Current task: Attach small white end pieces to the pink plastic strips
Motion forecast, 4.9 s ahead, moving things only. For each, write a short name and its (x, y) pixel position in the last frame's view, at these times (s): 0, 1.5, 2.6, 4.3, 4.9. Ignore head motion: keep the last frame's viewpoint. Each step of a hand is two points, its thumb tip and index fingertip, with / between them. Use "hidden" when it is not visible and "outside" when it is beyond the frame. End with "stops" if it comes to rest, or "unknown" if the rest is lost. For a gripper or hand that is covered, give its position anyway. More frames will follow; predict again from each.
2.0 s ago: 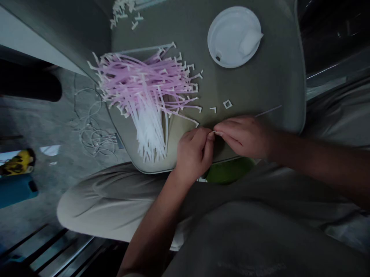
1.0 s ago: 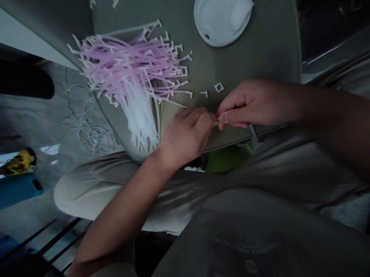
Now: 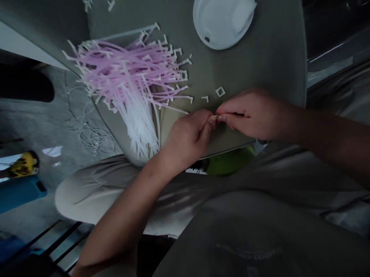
pink plastic strip with white stem: hidden (253, 120) (239, 113) (239, 100) (239, 100)
left hand: (216, 120)/(213, 132) (217, 119)/(218, 127) (220, 127)/(207, 129) (83, 185)/(75, 176) (85, 166)/(102, 168)
right hand: (222, 118)/(225, 128) (219, 108)/(218, 111) (206, 99)/(201, 99) outside unknown

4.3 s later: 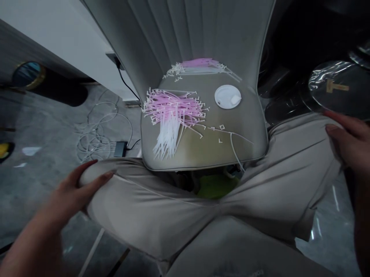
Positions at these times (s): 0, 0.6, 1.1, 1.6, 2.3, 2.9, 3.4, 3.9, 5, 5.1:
pink plastic strip with white stem: (231, 133) (231, 133) (231, 133) (236, 133) (234, 139) (232, 140) (230, 145) (207, 139) (215, 139) (220, 141)
small white L-shaped end piece: (220, 142) (220, 142) (220, 142) (220, 142) (220, 142) hidden hidden hidden (245, 128) (243, 130)
left hand: (109, 168)/(98, 163) (117, 154)/(121, 162) (107, 151)/(103, 145) (112, 181)/(113, 169) (195, 173)/(195, 160) (227, 146)/(230, 138) (220, 161)/(223, 154) (206, 147)/(210, 145) (218, 141)/(218, 134) (225, 142)/(223, 133)

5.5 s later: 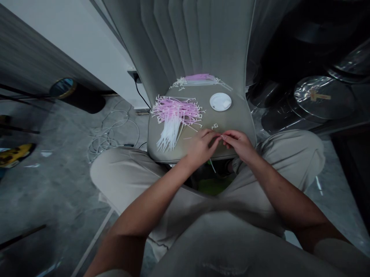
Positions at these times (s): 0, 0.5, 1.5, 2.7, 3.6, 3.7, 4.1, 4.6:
pink plastic strip with white stem: (219, 138) (217, 140) (210, 139) (205, 136) (211, 130) stops
small white L-shaped end piece: (221, 136) (221, 139) (233, 128) (224, 114) (215, 121) stops
left hand: (220, 139)/(221, 136) (220, 142)/(222, 140) (219, 138)/(217, 137) (214, 124)/(215, 129) (213, 129)/(216, 130) (213, 130)/(216, 130) (213, 132)/(215, 134) (213, 133)/(214, 136)
right hand: (221, 136)/(220, 138) (222, 138)/(221, 145) (234, 124)/(233, 136) (225, 110)/(227, 122) (217, 120)/(219, 132) (218, 120)/(220, 131) (215, 124)/(219, 134) (216, 125)/(219, 134)

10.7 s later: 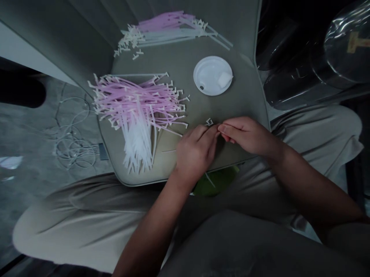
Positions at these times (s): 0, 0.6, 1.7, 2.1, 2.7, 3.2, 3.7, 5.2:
left hand: (217, 136)/(220, 128) (217, 139)/(218, 138) (215, 136)/(217, 135) stops

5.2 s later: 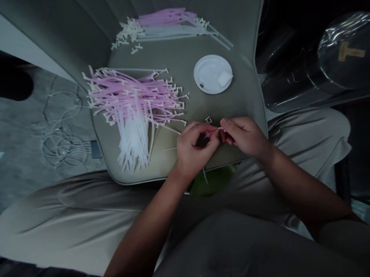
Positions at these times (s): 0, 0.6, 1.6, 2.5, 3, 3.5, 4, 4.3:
right hand: (219, 119)/(224, 141) (218, 122)/(231, 138) (221, 116)/(232, 140) (219, 118)/(230, 140) (220, 122)/(229, 141) (221, 129)/(227, 142) (222, 117)/(231, 140) (220, 119)/(229, 139)

